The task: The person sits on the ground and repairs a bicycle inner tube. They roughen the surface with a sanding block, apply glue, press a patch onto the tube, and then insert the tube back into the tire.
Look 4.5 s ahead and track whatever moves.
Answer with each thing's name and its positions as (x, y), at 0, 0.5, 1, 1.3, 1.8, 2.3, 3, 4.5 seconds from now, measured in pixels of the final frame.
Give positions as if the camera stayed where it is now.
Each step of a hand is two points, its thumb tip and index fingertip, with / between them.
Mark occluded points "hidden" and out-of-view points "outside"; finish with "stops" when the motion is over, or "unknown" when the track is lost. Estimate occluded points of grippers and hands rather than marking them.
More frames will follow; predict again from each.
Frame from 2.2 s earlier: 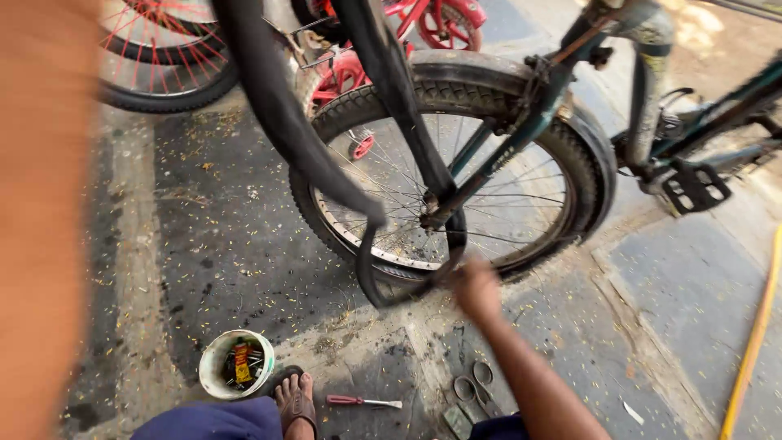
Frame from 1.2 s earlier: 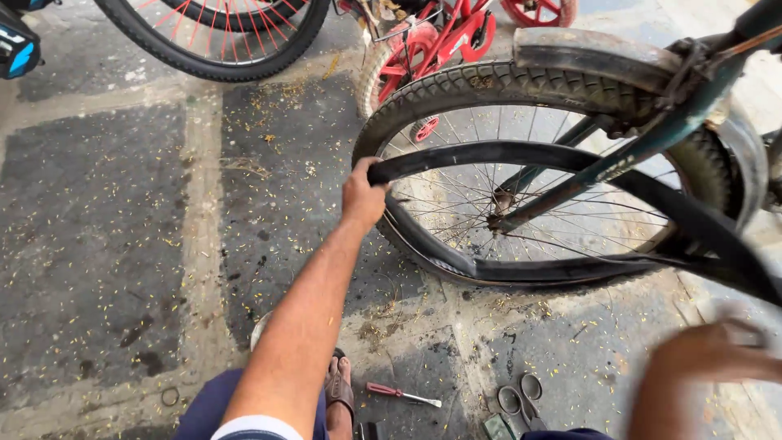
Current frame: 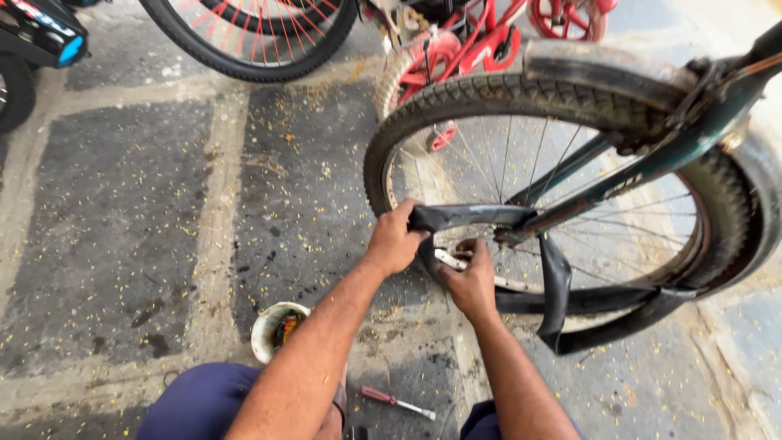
black rubber inner tube: (525, 222) (503, 215) (506, 215) (506, 215) (509, 217) (515, 218) (523, 223) (502, 226)
left hand: (428, 233)/(423, 209) (433, 249)/(430, 232) (436, 248)/(433, 235) (435, 248)/(431, 237) (434, 249)/(431, 239) (439, 249)/(430, 242) (435, 254)/(428, 248) (428, 253)/(430, 221)
right hand: (441, 262)/(457, 252) (435, 236)/(439, 238) (433, 245)/(433, 235) (434, 245)/(435, 238) (433, 246)/(432, 242) (443, 254)/(443, 248) (448, 256)/(443, 256) (435, 247)/(437, 246)

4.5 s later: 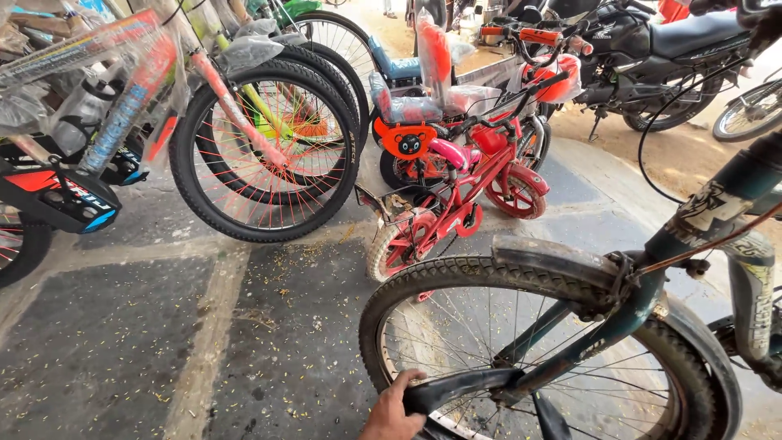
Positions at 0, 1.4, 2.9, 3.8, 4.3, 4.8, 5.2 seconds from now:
black rubber inner tube: (495, 380) (523, 351) (519, 325) (516, 340) (503, 365) (508, 418) outside
bicycle front wheel with worn tire: (525, 367) (525, 367) (525, 367) (505, 366) (506, 363) (503, 365) (503, 380)
left hand: (422, 414)/(421, 376) (429, 334)/(431, 333) (366, 341)/(344, 330) (348, 416)/(324, 380) (350, 411)/(324, 379) outside/(323, 415) outside
right hand: (428, 406)/(430, 404) (593, 388)/(615, 390) (425, 375)/(425, 369) (416, 397)/(416, 387) (421, 432)/(417, 424) outside/(365, 437) outside

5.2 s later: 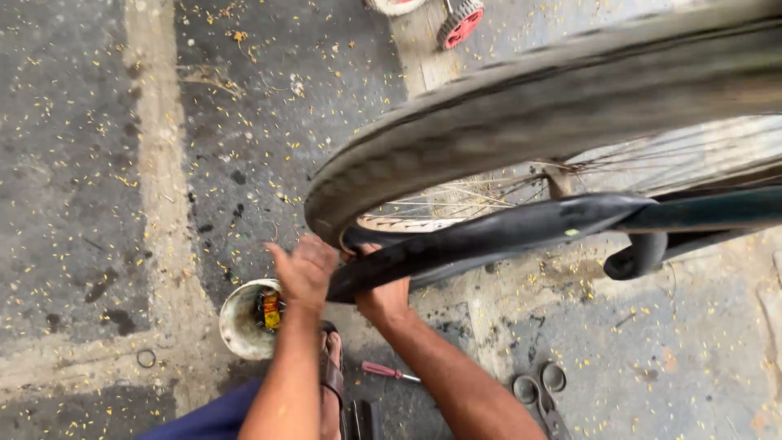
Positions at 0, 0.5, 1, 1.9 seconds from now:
black rubber inner tube: (525, 227) (539, 210) (511, 179) (512, 141)
bicycle front wheel with worn tire: (550, 165) (571, 146) (562, 139) (569, 144)
left hand: (281, 237)/(299, 226) (370, 243)/(379, 231) (340, 216)/(310, 195) (353, 172)/(345, 134)
right hand: (346, 260)/(350, 248) (358, 237)/(355, 227) (339, 214)/(342, 211) (339, 186)/(338, 166)

